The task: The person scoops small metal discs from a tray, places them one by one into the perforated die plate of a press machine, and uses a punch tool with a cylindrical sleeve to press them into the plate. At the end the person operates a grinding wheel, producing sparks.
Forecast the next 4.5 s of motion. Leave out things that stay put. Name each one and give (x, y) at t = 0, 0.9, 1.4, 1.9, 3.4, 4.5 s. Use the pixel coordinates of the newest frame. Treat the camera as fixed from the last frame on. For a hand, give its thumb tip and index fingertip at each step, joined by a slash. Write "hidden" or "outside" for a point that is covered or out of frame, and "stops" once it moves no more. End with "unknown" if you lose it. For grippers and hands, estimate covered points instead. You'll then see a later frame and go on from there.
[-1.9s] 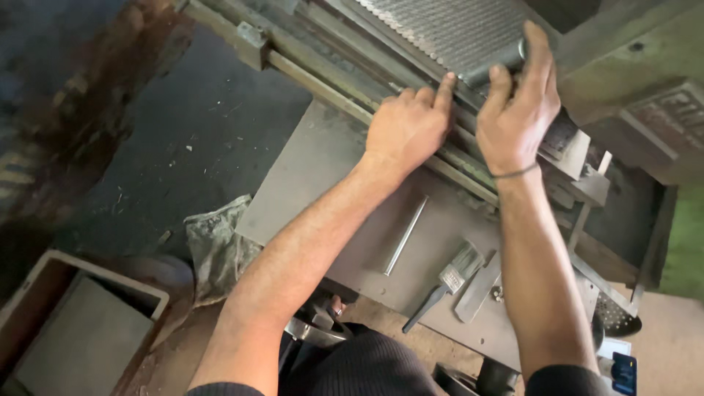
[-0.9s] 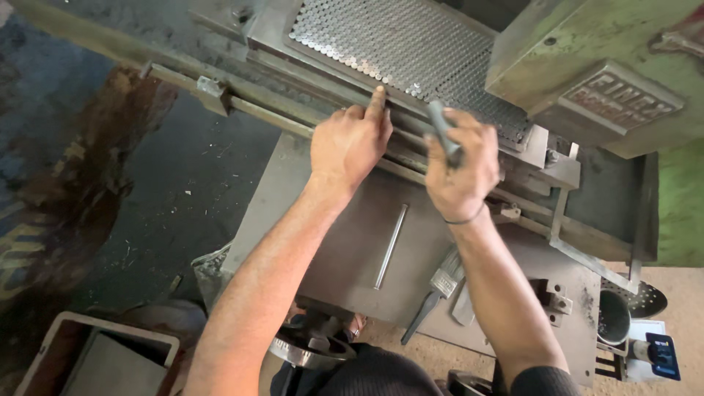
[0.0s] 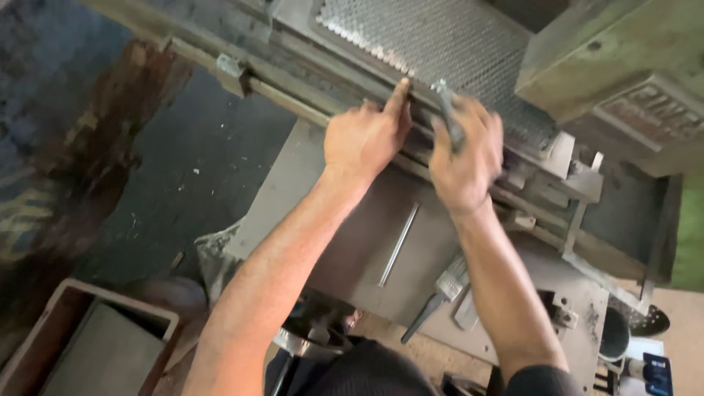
short thick steel cylinder: (450, 116) (449, 106) (461, 117) (465, 97) (433, 247) (433, 247)
long steel chuck lever: hidden hidden hidden hidden (410, 116) (560, 151)
left hand: (406, 108)/(403, 80) (404, 110)/(404, 80) (406, 108)/(404, 77) (406, 111)/(405, 78) (398, 112)/(397, 79) (354, 171)/(356, 158)
right hand: (445, 116)/(461, 114) (447, 107)/(464, 95) (451, 106)/(464, 94) (455, 98)/(474, 80) (411, 161)/(418, 132) outside

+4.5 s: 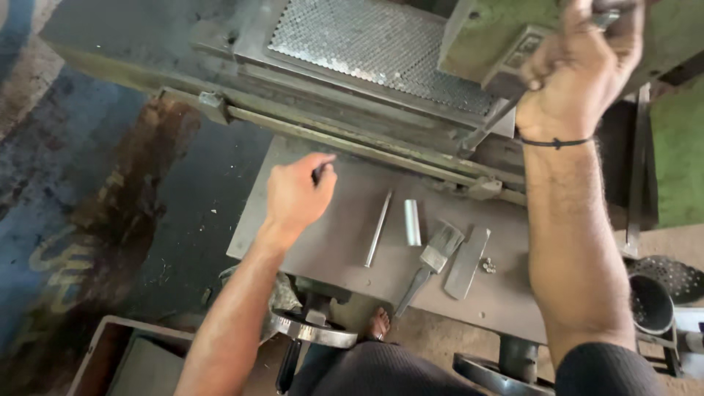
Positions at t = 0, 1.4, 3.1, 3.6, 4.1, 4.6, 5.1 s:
long steel chuck lever: (502, 114) (515, 161) (519, 168) stops
smaller steel handwheel with black handle: (312, 329) (312, 329) hidden (303, 318) (316, 322) (313, 309) (311, 310)
larger steel handwheel with black handle: (500, 376) (500, 376) (500, 376) (500, 376) (500, 376) (500, 376) (523, 377)
left hand: (325, 167)/(326, 155) (332, 249)/(343, 236) (326, 302)/(312, 296) (303, 336)/(282, 353) (341, 339)/(325, 340) (318, 332)/(302, 334) (296, 326)/(281, 330)
right hand: (594, 19)/(598, 29) (583, 146)/(577, 152) (676, 346)/(659, 341) outside (469, 389)/(470, 383) (564, 380)/(529, 384) (589, 387)/outside

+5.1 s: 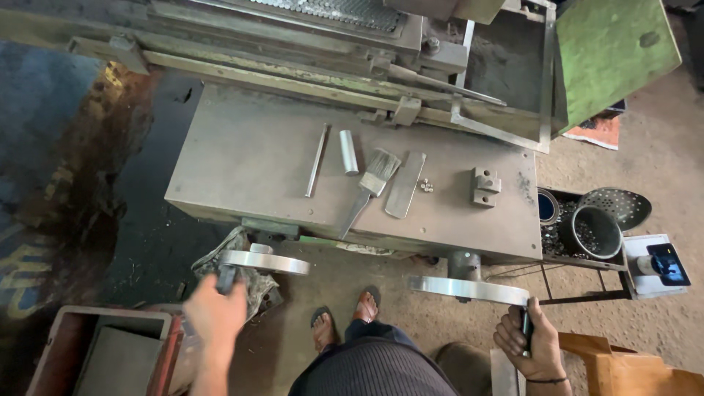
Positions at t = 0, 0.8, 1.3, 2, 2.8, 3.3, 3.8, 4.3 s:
smaller steel handwheel with black handle: (264, 262) (264, 261) (255, 264) (234, 275) (187, 304) (201, 292) (214, 280) (254, 261)
left hand: (255, 283)/(240, 290) (248, 279)/(234, 291) (276, 286)/(262, 289) (221, 306)/(204, 312) (229, 314)/(215, 317) (244, 307)/(230, 312) (207, 285)/(186, 292) (229, 281)/(211, 291)
right hand: (538, 298)/(522, 326) (540, 296)/(512, 314) (500, 293)/(489, 292) (455, 276)/(454, 281) (479, 256)/(468, 252) (488, 265)/(477, 255) (441, 293)/(441, 296) (485, 289)/(475, 285)

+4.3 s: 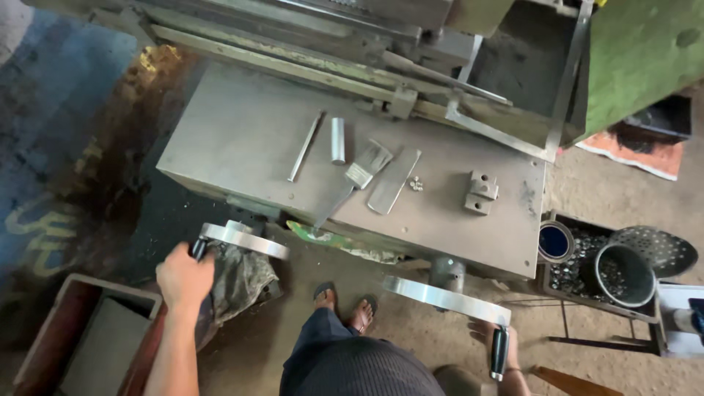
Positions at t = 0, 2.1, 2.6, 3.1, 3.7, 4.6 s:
smaller steel handwheel with black handle: (245, 241) (286, 231) (268, 233) (259, 236) (259, 246) (253, 244)
larger steel handwheel with black handle: (447, 299) (447, 299) (447, 299) (447, 299) (466, 306) (462, 305)
left hand: (219, 257)/(202, 264) (233, 227)/(270, 253) (250, 227)/(244, 241) (245, 234)/(237, 243) (238, 243)/(227, 250) (219, 240)/(209, 255)

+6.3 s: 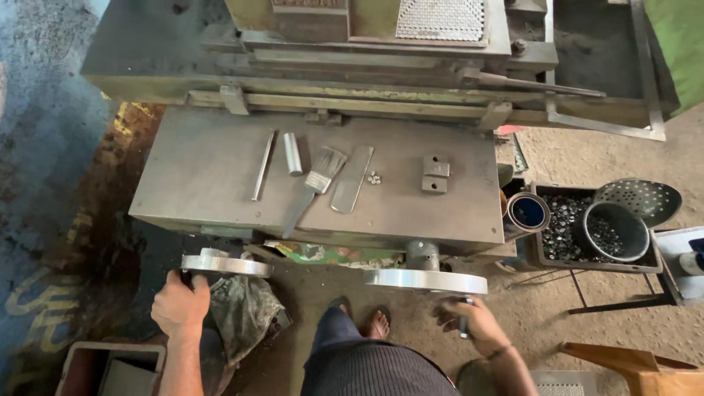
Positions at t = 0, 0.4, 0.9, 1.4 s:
larger steel handwheel with black handle: (426, 280) (430, 282) (417, 291) (392, 284)
sliding grinder table with disc-covered chuck: (401, 20) (437, 16) (437, 24) (418, 23)
right hand: (446, 303)/(436, 304) (354, 296)/(348, 305) (414, 315)/(394, 320) (368, 315)/(372, 310)

